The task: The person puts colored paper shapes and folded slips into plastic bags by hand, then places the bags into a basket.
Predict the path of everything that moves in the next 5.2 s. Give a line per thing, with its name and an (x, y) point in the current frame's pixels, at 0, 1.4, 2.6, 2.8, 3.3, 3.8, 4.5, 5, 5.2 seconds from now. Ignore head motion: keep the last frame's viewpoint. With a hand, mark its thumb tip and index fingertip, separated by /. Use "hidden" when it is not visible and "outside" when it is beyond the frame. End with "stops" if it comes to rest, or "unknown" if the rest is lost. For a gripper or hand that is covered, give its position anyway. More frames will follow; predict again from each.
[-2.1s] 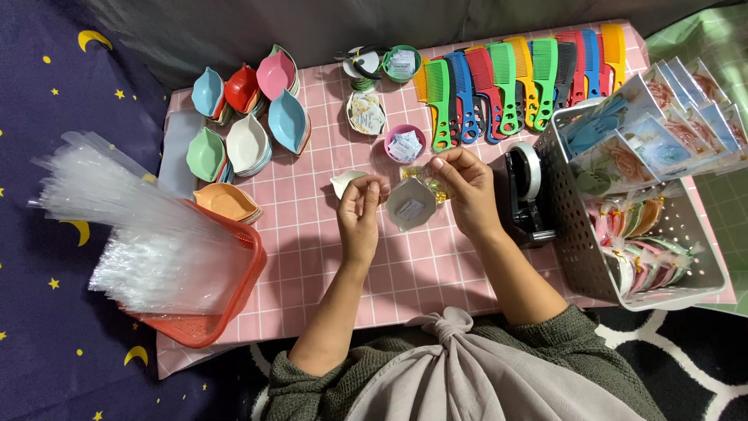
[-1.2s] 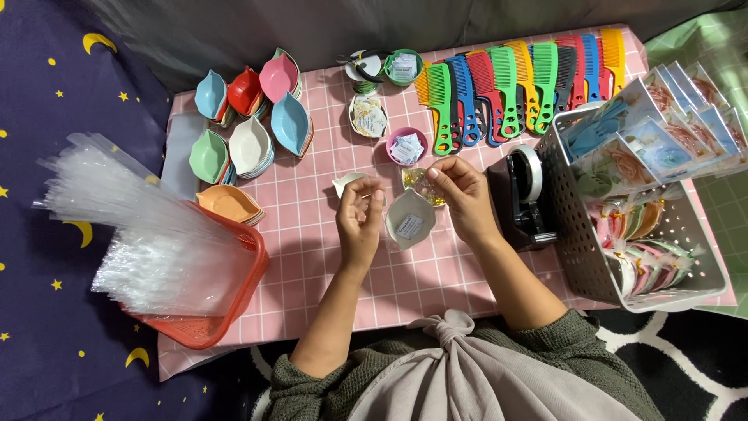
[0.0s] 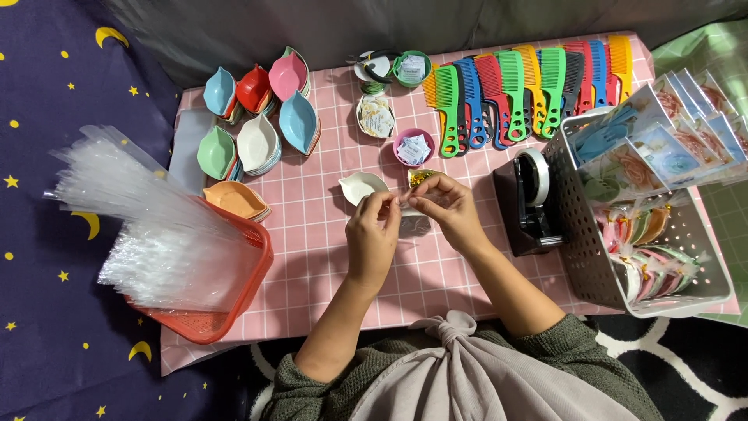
white leaf dish with slip in clear bag: (413, 223) (413, 228) (416, 239) (415, 238) (415, 239) stops
left hand: (393, 199)/(393, 199) (388, 212)/(387, 203) (398, 216)/(393, 211) (396, 214)/(393, 214) (397, 208)/(397, 209) (395, 216)/(398, 210) (398, 218)/(397, 213) (399, 214)/(395, 215) (398, 210)/(396, 214)
right hand: (405, 202)/(412, 191) (400, 215)/(408, 207) (406, 213)/(411, 194) (405, 217)/(409, 184) (401, 219)/(398, 207) (402, 216)/(397, 206) (405, 221)/(404, 202) (409, 217)/(403, 213) (407, 217)/(402, 210)

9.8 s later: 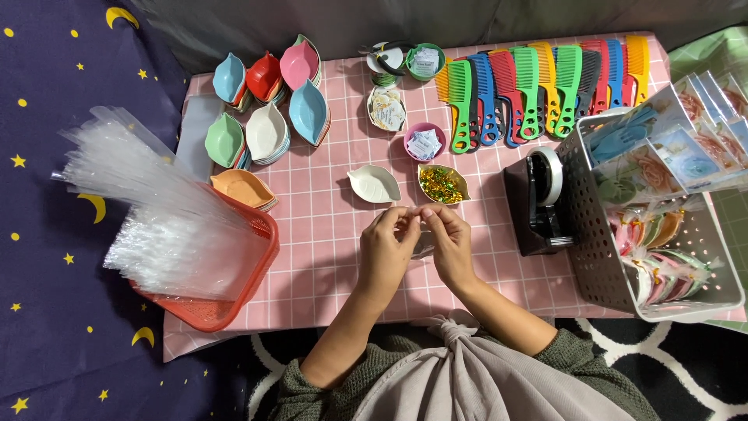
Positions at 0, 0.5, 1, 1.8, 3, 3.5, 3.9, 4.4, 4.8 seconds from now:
white leaf dish with slip in clear bag: (423, 242) (422, 243) (420, 241) (412, 245) (420, 242) (405, 240) (406, 240) (412, 239) (416, 240)
left hand: (416, 220)/(413, 217) (410, 214)/(411, 218) (407, 209)/(410, 217) (400, 209)/(401, 216) (403, 226)/(403, 217) (385, 227)/(387, 221) (385, 224)/(387, 220) (382, 222)/(383, 215) (388, 220)/(387, 216)
right hand: (424, 209)/(410, 213) (424, 210)/(418, 211) (421, 210)/(413, 210) (418, 221)/(412, 215) (440, 213)/(431, 194) (407, 259)/(401, 232) (403, 263)/(398, 237) (419, 264)/(412, 249) (424, 268)/(416, 255)

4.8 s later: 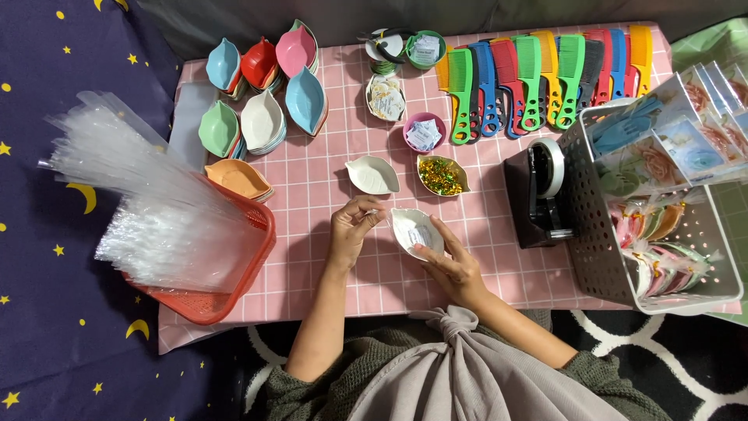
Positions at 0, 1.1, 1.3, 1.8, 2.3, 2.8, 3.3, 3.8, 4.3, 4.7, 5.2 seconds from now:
white leaf dish with slip in clear bag: (416, 233) (406, 232) (408, 234) (412, 237) (412, 238) (414, 239) (429, 240) (427, 240) (426, 235) (438, 237) (452, 248)
small metallic twist tie: hidden hidden hidden hidden hidden hidden (416, 227) (418, 214) (429, 217) (439, 219) (453, 222)
left hand: (387, 213)/(386, 208) (382, 202)/(383, 201) (391, 206)/(390, 203) (394, 209)/(393, 207) (394, 210)/(393, 207) (398, 212)/(397, 209) (414, 209)/(413, 207) (416, 218)/(417, 208) (422, 215)/(432, 208) (431, 223)/(437, 215) (447, 226)/(454, 227)
right hand: (423, 261)/(416, 248) (459, 199)/(460, 187) (459, 183)/(462, 180) (458, 183)/(461, 180) (459, 184)/(461, 180) (467, 179)/(467, 177) (425, 226)/(424, 223) (424, 216)/(423, 213) (434, 220)/(434, 215) (446, 223)/(443, 221) (459, 219)/(454, 221)

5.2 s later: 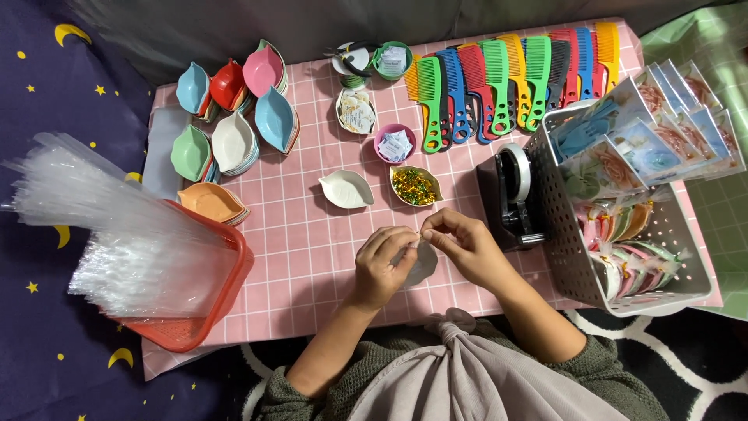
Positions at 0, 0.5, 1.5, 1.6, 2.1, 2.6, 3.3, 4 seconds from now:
white leaf dish with slip in clear bag: (420, 261) (414, 259) (404, 243) (403, 244) (400, 239) (412, 240) (421, 242) (416, 232)
left hand: (414, 240)/(420, 240) (404, 236)/(413, 233) (384, 225)/(377, 219) (382, 225)/(374, 220) (378, 228)/(371, 217) (379, 227)/(372, 218) (412, 249)/(413, 221) (390, 245)/(366, 221)
right hand: (425, 232)/(421, 234) (416, 232)/(414, 229) (396, 262)/(405, 237) (401, 261)/(405, 240) (405, 263)/(396, 245) (421, 267)/(411, 252) (431, 268)/(414, 245) (438, 268)/(419, 237)

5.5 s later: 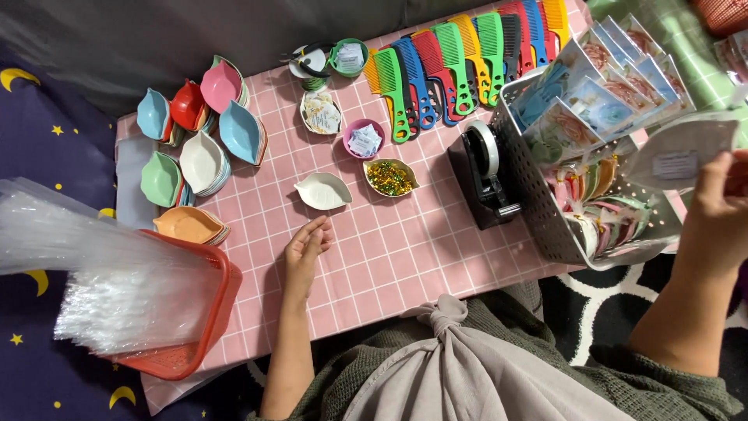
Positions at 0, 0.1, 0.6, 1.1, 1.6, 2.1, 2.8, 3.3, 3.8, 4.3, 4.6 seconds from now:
white leaf dish with slip in clear bag: (680, 154) (674, 155) (635, 166) (629, 171) stops
white leaf-shaped dish: (323, 192) (323, 192) (323, 192) (323, 192) (323, 192) (323, 192) (314, 197) (326, 199) (335, 144) (329, 183) (342, 198)
clear plastic bag: hidden hidden hidden hidden hidden hidden hidden (251, 272) (327, 245) (338, 240) (349, 246)
left hand: (321, 232)/(324, 218) (319, 232)/(322, 218) (318, 233)/(322, 219) (317, 232)/(322, 219) (248, 289)/(242, 288) (145, 332)/(131, 341) (118, 337)/(96, 352) (237, 279)/(212, 263) (312, 235)/(300, 219) (323, 226)/(311, 210) (337, 224)/(325, 209)
right hand: (721, 158)/(719, 159) (716, 158)/(715, 158) (677, 157)/(677, 158) unknown

